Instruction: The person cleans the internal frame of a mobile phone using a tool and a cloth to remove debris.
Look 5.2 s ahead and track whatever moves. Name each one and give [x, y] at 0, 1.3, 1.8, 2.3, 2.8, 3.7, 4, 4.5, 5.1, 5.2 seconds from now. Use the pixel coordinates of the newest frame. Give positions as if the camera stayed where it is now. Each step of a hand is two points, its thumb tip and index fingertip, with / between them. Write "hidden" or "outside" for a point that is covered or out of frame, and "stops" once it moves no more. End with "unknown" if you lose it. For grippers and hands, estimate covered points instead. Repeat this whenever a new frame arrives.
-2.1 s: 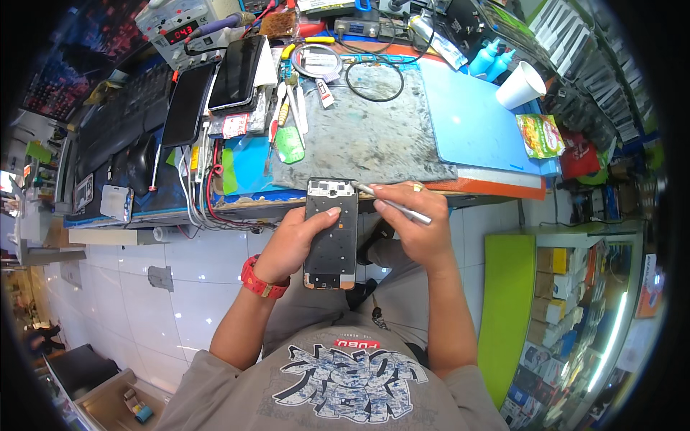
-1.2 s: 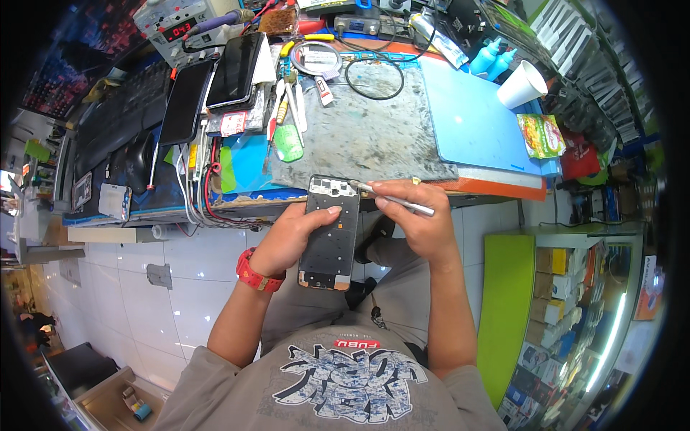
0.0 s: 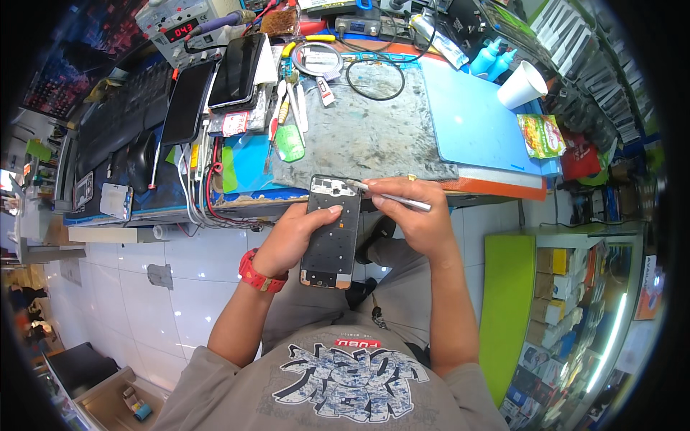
silver precision knife: [392, 196] [388, 193] [391, 194] [381, 190] [368, 188] [364, 177] [373, 180] [367, 181] [369, 171] [369, 170]
right hand: [379, 203]/[373, 188] [376, 199]/[368, 183] [372, 198]/[365, 184] [364, 197]/[356, 183] [356, 195]/[349, 180] [352, 188]/[342, 179] [354, 189]/[349, 180] [347, 177]/[350, 181] [349, 166]/[355, 171] [349, 166]/[354, 171]

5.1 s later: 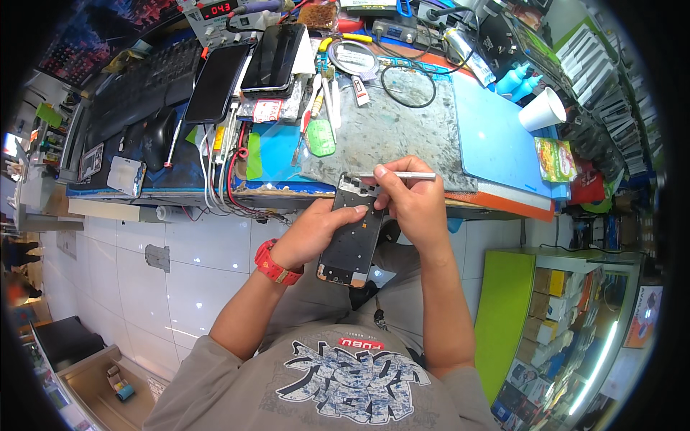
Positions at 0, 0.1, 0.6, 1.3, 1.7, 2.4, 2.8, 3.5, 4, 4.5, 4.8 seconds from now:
silver precision knife: [396, 175] [396, 174] [391, 161] [409, 158] [406, 160] [406, 159] [406, 157] [408, 157] [406, 152] [403, 145] [391, 151]
left hand: [362, 207]/[369, 210] [361, 208]/[369, 209] [361, 208]/[368, 209] [373, 207]/[378, 212] [360, 227]/[371, 227] [344, 225]/[354, 231] [341, 219]/[352, 231] stops
right hand: [378, 168]/[381, 173] [378, 168]/[381, 173] [373, 159]/[376, 164] [387, 156]/[392, 160] [388, 156]/[392, 162] [391, 154]/[393, 159] [392, 150]/[395, 156] [392, 150]/[396, 156] [388, 147]/[393, 151] [382, 144]/[388, 149] [378, 146]/[384, 150]

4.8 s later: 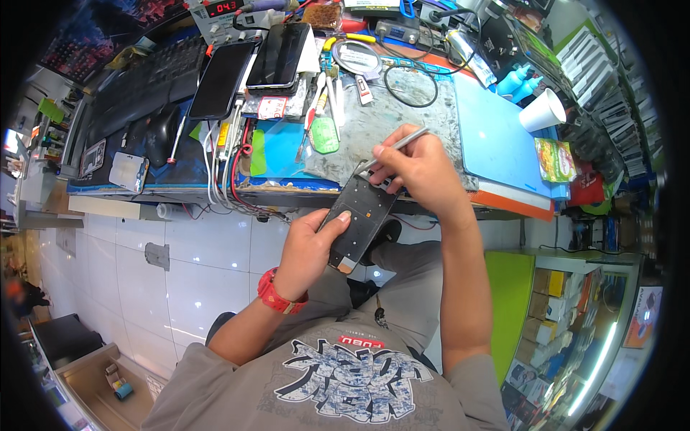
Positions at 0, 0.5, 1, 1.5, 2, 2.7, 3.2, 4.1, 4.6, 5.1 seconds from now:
silver precision knife: [394, 149] [390, 146] [399, 134] [395, 134] [389, 142] [370, 162] [358, 173] [353, 187] [372, 159] [382, 149]
right hand: [380, 144]/[387, 148] [375, 146]/[383, 147] [377, 140]/[383, 141] [375, 139]/[383, 139] [369, 146]/[378, 144] [354, 166]/[365, 159] [344, 178]/[356, 170] [343, 187]/[356, 181] [360, 162]/[372, 156] [361, 158]/[375, 153]

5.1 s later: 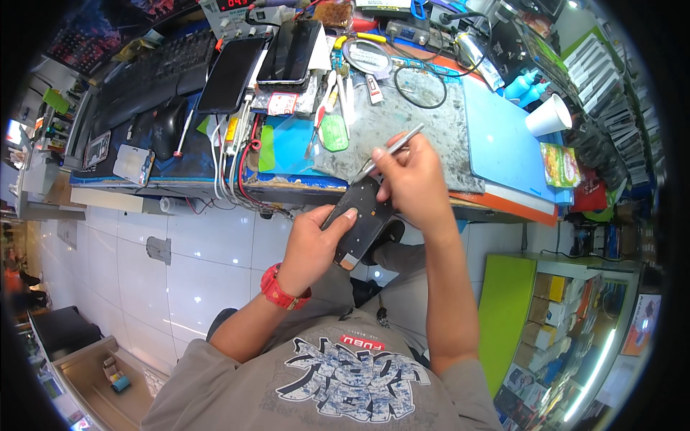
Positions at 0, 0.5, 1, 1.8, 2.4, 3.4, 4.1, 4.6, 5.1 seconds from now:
black phone frame: [362, 215] [362, 218] [360, 218] [361, 215] [363, 215] [342, 242] [345, 244] [362, 255] [374, 273]
silver precision knife: [391, 150] [377, 166] [377, 161] [426, 166] [455, 202] [488, 135] stops
white toothbrush: [326, 97] [326, 97] [326, 97] [326, 97] [326, 97] [326, 97] [334, 92] [424, 208] [446, 214]
left hand: [353, 214]/[357, 223] [350, 216]/[355, 223] [351, 215]/[354, 226] [349, 213]/[357, 222] [349, 214]/[357, 223] [333, 247]/[338, 234] [344, 243]/[350, 225] [365, 250]/[372, 241] [374, 266]/[379, 260]
right hand: [370, 158]/[383, 153] [358, 175]/[370, 170] [361, 167]/[372, 161] [408, 160]/[420, 162] [448, 191]/[452, 195] [405, 116]/[410, 112] [343, 79]/[350, 78] [416, 212]/[412, 202] [422, 236]/[418, 220]

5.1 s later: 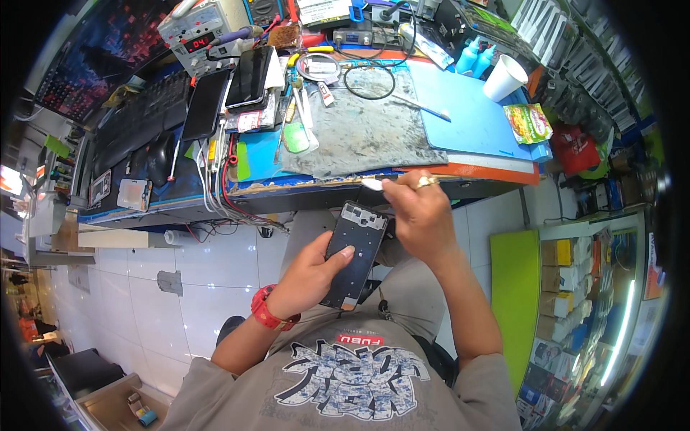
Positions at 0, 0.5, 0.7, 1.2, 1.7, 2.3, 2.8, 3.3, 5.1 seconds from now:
black phone frame: [353, 255] [352, 267] [354, 276] [354, 278] [357, 280] [353, 279] [353, 276] [359, 277] [347, 262]
white toothbrush: [401, 184] [390, 214] [374, 228] [385, 214] [385, 219] [371, 232] [378, 233] [384, 208] [403, 232]
left hand: [350, 248]/[357, 244] [354, 260]/[360, 256] [357, 273]/[364, 261] [358, 265]/[366, 264] [361, 270]/[368, 267] [359, 267]/[367, 262] [360, 264]/[366, 264] [361, 273]/[368, 269] [346, 259]/[350, 249]
right hand: [389, 212]/[380, 197] [372, 224]/[373, 207] [364, 243]/[364, 232] [360, 221]/[362, 218] [366, 233]/[366, 226] [363, 235]/[365, 227] [365, 237]/[367, 231] [369, 213]/[376, 211] [387, 232]/[399, 237]

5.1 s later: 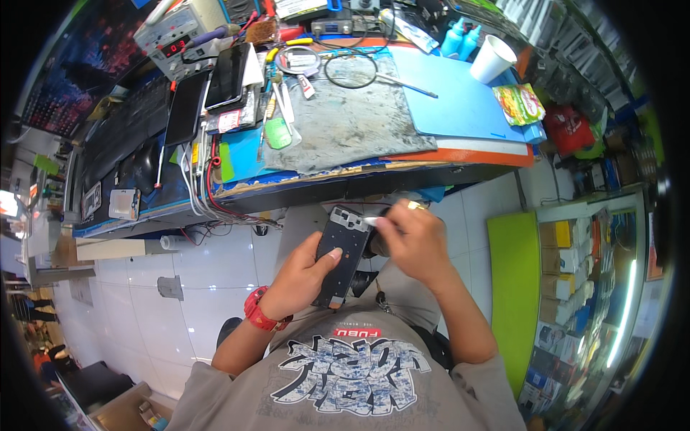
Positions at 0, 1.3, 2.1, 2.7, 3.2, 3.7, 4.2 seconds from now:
black phone frame: [340, 256] [344, 261] [351, 236] [358, 214] [341, 208] [314, 203] [319, 211]
white toothbrush: [395, 222] [407, 235] [406, 231] [401, 223] [398, 274] [406, 261] [400, 247]
left hand: [338, 253]/[342, 243] [342, 255]/[349, 246] [348, 232]/[354, 215] [355, 208]/[360, 197] [335, 199]/[341, 188] [305, 196]/[314, 182] [311, 204]/[316, 191]
right hand: [378, 224]/[391, 228] [394, 227]/[404, 235] [389, 231]/[403, 238] [390, 220]/[404, 225] [381, 264]/[395, 265] [384, 269]/[388, 263] [381, 249]/[393, 252]

